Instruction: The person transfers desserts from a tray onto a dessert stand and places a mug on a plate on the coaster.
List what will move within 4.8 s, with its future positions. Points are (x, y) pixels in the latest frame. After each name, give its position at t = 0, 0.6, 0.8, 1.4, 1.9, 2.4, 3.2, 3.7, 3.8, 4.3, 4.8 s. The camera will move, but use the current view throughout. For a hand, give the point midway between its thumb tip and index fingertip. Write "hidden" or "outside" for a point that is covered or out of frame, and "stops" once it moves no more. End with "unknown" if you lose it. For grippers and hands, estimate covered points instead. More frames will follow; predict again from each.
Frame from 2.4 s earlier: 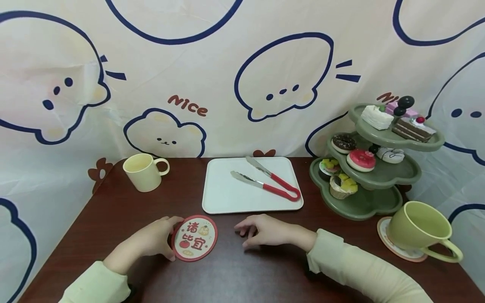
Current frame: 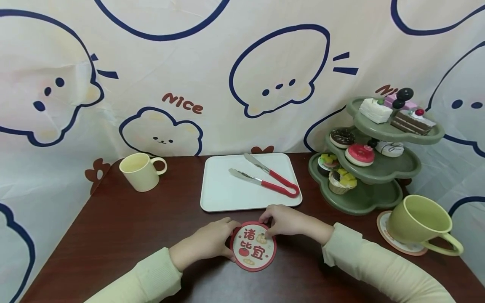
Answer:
round red-rimmed coaster with Chinese characters: (253, 247) (264, 246) (267, 247) (277, 245) (289, 245) (301, 242) (325, 241) (333, 242) (334, 242) (341, 241) (344, 240)
left hand: (234, 243) (245, 241) (248, 241) (254, 240) (248, 226) (227, 211) (181, 192) (147, 177) (141, 176) (123, 174) (122, 178)
right hand: (257, 231) (267, 228) (267, 228) (277, 226) (288, 225) (301, 224) (325, 225) (335, 227) (336, 227) (344, 226) (346, 225)

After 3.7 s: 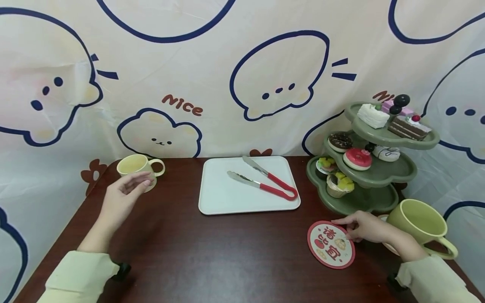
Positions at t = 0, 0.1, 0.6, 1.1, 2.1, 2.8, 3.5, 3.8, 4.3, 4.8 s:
round red-rimmed coaster with Chinese characters: (331, 245) (333, 245) (337, 241) (339, 239) (339, 234) (337, 235) (343, 240) stops
small pale yellow mug: (137, 173) (137, 173) (137, 173) (137, 173) (137, 172) (135, 173) (134, 172) (144, 176) (162, 176) (179, 181)
left hand: (145, 179) (140, 177) (121, 175) (119, 180) (134, 166) (128, 168) (126, 165) (137, 168) (155, 170) (173, 175)
right hand: (333, 230) (334, 230) (342, 229) (344, 228) (344, 224) (345, 224) (343, 218) (338, 214) (327, 204) (306, 192)

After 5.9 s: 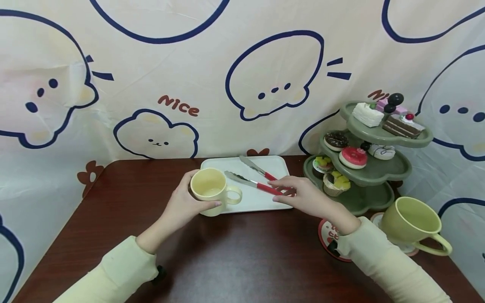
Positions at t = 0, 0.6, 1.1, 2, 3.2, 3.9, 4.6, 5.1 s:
small pale yellow mug: (210, 191) (227, 193) (237, 199) (248, 197) (295, 198) (318, 212) (339, 224) (347, 226)
left hand: (205, 187) (224, 189) (235, 195) (233, 191) (198, 190) (187, 191) (186, 191) (183, 189)
right hand: (267, 191) (251, 197) (250, 206) (265, 199) (314, 201) (339, 218) (360, 230) (368, 234)

